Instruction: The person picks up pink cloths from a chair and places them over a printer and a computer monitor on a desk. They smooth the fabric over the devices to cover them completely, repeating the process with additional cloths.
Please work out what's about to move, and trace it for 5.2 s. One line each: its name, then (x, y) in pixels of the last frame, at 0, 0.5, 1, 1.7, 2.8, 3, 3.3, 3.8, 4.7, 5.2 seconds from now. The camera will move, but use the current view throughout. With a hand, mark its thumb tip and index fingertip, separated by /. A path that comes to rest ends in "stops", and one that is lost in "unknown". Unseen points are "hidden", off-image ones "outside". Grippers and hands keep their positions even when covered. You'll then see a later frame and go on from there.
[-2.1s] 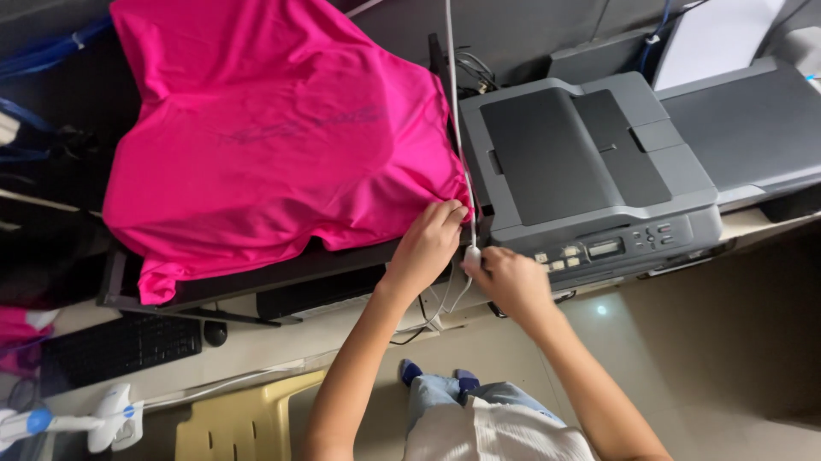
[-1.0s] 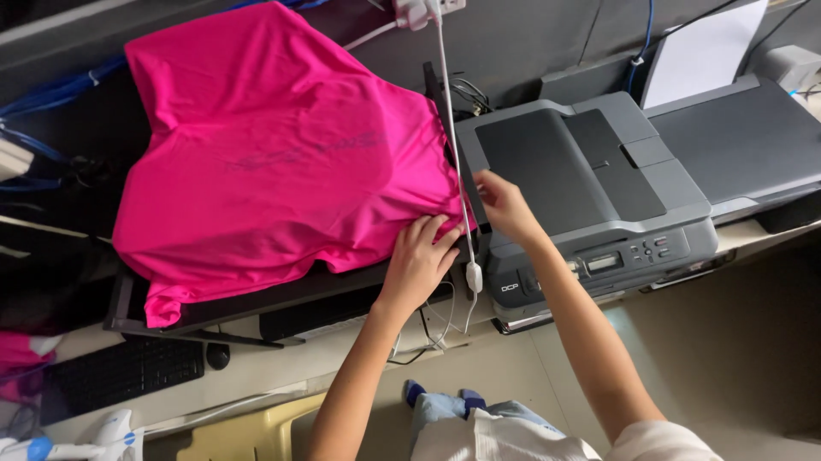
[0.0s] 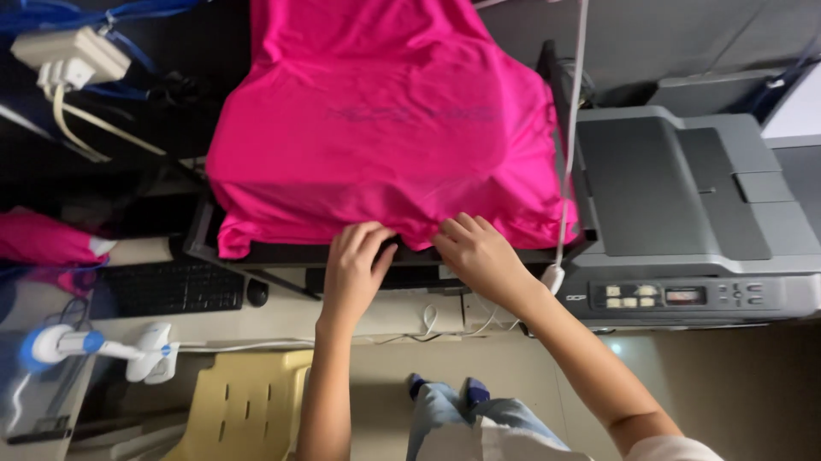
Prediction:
pink cloth with faint dark lettering: (382, 125) (407, 123) (404, 116) (398, 123) (389, 121) (393, 122) (391, 120) stops
left hand: (394, 248)/(388, 231) (375, 240)/(370, 234) (334, 233)/(330, 221) (292, 225)/(286, 220) (270, 223)/(268, 216) (256, 235)/(253, 217) (235, 269)/(249, 237) (235, 249)/(251, 227) (244, 256)/(249, 231) (241, 238)/(244, 213)
right hand: (444, 255)/(441, 242) (421, 250)/(419, 236) (390, 246)/(389, 228) (369, 233)/(374, 228) (342, 241)/(327, 219) (347, 241)/(341, 231) (356, 238)/(349, 229) (279, 230)/(270, 219) (287, 242)/(275, 222) (303, 249)/(295, 240)

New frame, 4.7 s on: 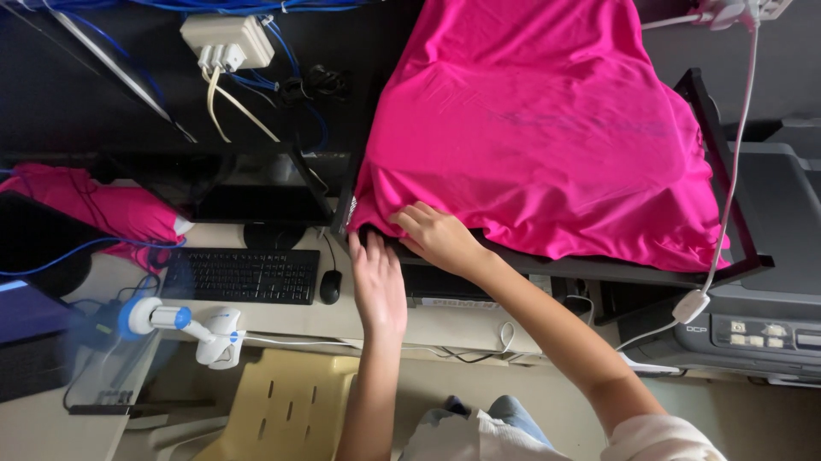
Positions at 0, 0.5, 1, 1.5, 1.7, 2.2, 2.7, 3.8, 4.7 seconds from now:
pink cloth with faint dark lettering: (536, 128) (532, 127) (530, 128) (535, 133) (533, 137) (528, 140) (542, 129) (569, 127) (596, 133)
left hand: (358, 251)/(356, 227) (359, 233)/(356, 209) (408, 233)/(409, 219) (402, 233)/(397, 222) (442, 248)/(438, 240) (540, 256)/(548, 250) (559, 252)/(571, 242) (639, 261)/(647, 248) (562, 258)/(568, 238)
right hand: (401, 242)/(395, 221) (419, 251)/(413, 241) (499, 242)/(495, 224) (522, 257)/(530, 242) (559, 265)/(572, 245) (574, 262)/(578, 251) (623, 258)/(624, 242) (661, 258)/(666, 248) (654, 284)/(646, 262)

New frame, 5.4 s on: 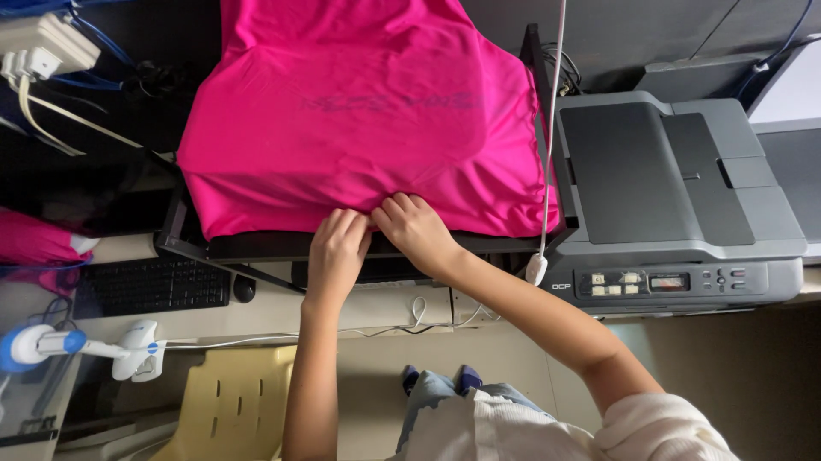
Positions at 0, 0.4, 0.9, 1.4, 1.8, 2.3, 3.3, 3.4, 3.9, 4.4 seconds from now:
pink cloth with faint dark lettering: (359, 115) (367, 112) (361, 116) (350, 122) (342, 116) stops
left hand: (368, 233)/(366, 225) (356, 231)/(354, 225) (289, 234)/(283, 222) (297, 248)/(286, 231) (268, 208)/(195, 184) (240, 230)/(199, 214) (239, 242)/(198, 244) (241, 244)/(190, 247) (350, 286)/(327, 272) (464, 333)/(476, 302)
right hand: (391, 230)/(384, 218) (386, 240)/(381, 224) (363, 249)/(357, 237) (373, 244)/(369, 221) (481, 199)/(522, 170) (494, 220)/(523, 190) (510, 232)/(522, 212) (509, 227)/(520, 211) (445, 255)/(447, 235) (470, 347)/(484, 326)

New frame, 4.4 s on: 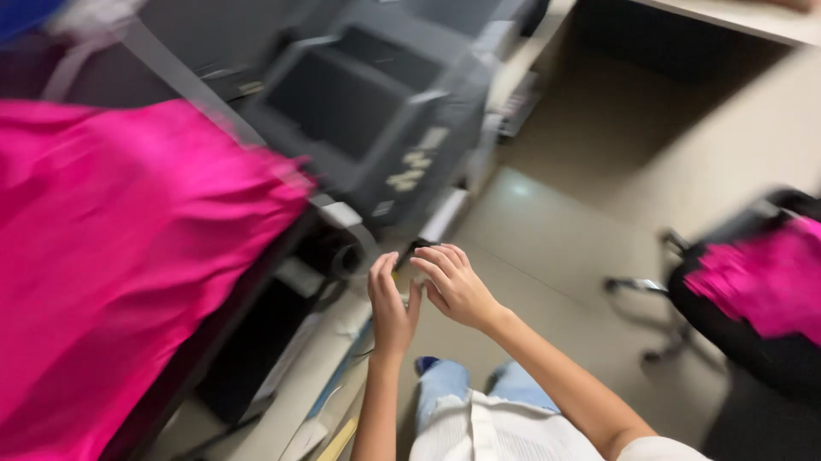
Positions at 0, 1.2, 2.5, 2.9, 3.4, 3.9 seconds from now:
plain pink cloth: (767, 279) (767, 279) outside outside outside (662, 223)
left hand: (415, 280)/(394, 254) (760, 200)/(759, 193) outside outside (778, 174)/(777, 163) (629, 201)/(623, 192)
right hand: (428, 283)/(415, 259) (804, 201)/(818, 188) outside outside outside (673, 204)/(691, 150)

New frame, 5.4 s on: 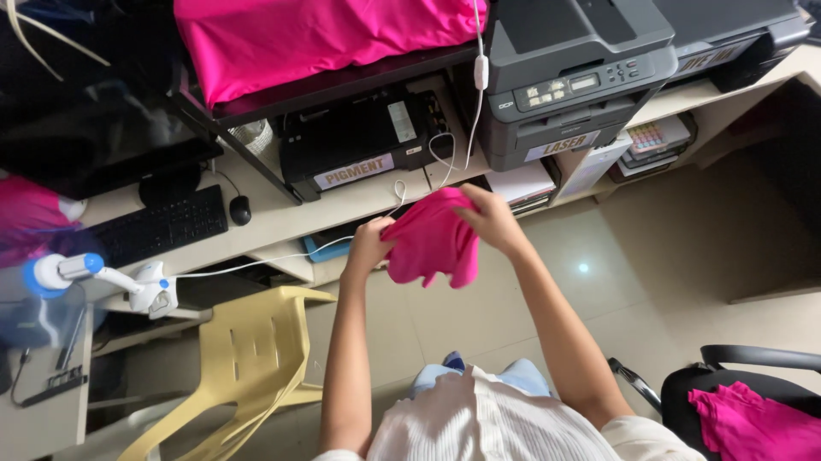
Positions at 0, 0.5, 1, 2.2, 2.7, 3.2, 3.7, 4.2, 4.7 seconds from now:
plain pink cloth: (431, 238) (455, 216) (429, 259) (425, 231) (415, 220) (398, 221) (394, 220) (399, 234) (402, 244)
black printer labeled PIGMENT: (359, 141) (359, 141) (359, 141) (359, 141) (359, 141) (359, 141) (347, 134) (341, 124) (344, 125)
left hand: (394, 241)/(398, 224) (371, 216)/(371, 209) (450, 238)/(445, 213) (419, 245)/(416, 226) (375, 221)/(377, 222) (337, 195)/(351, 209) (338, 197)/(343, 211) (345, 215)/(349, 228) (347, 227)/(353, 238)
right hand: (451, 211)/(454, 202) (539, 179)/(538, 180) (454, 239)/(447, 206) (433, 195)/(423, 195) (455, 169)/(445, 170) (425, 165)/(413, 170) (421, 164)/(406, 172) (430, 181)/(414, 194) (433, 191)/(419, 203)

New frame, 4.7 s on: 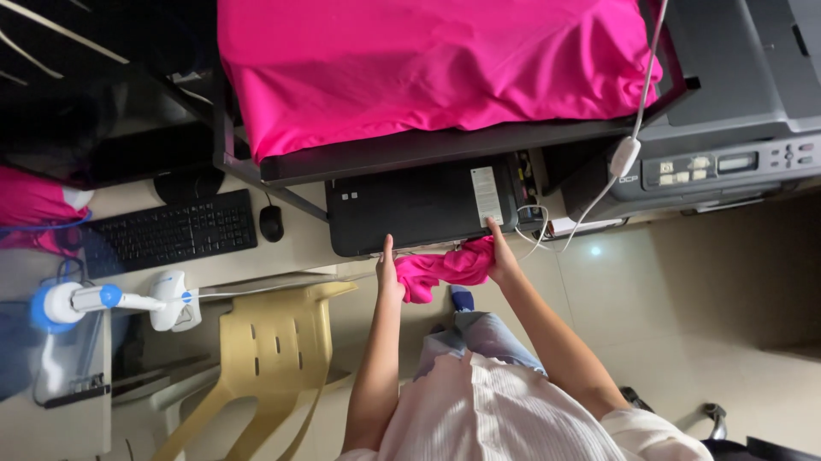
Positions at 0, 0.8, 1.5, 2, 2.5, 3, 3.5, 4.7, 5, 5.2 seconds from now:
plain pink cloth: (444, 268) (456, 279) (418, 273) (398, 228) (414, 202) (425, 198) (432, 194) (467, 221) stops
black printer labeled PIGMENT: (421, 207) (379, 255) (379, 255) (379, 255) (379, 255) hidden hidden hidden hidden hidden
left hand: (387, 239)/(390, 244) (402, 295)/(398, 278) (394, 264)/(389, 246) (294, 216)/(284, 220) (297, 165)/(291, 159) (307, 121)/(306, 123) (349, 130)/(335, 120) (365, 235)/(344, 230) (372, 235)/(346, 230) (373, 235)/(347, 230)
right hand: (491, 219)/(471, 227) (512, 232)/(511, 228) (450, 247)/(442, 233) (454, 197)/(446, 173) (471, 124)/(477, 95) (501, 74)/(502, 68) (454, 118)/(453, 105) (341, 201)/(335, 192) (339, 203)/(332, 186) (329, 196)/(328, 173)

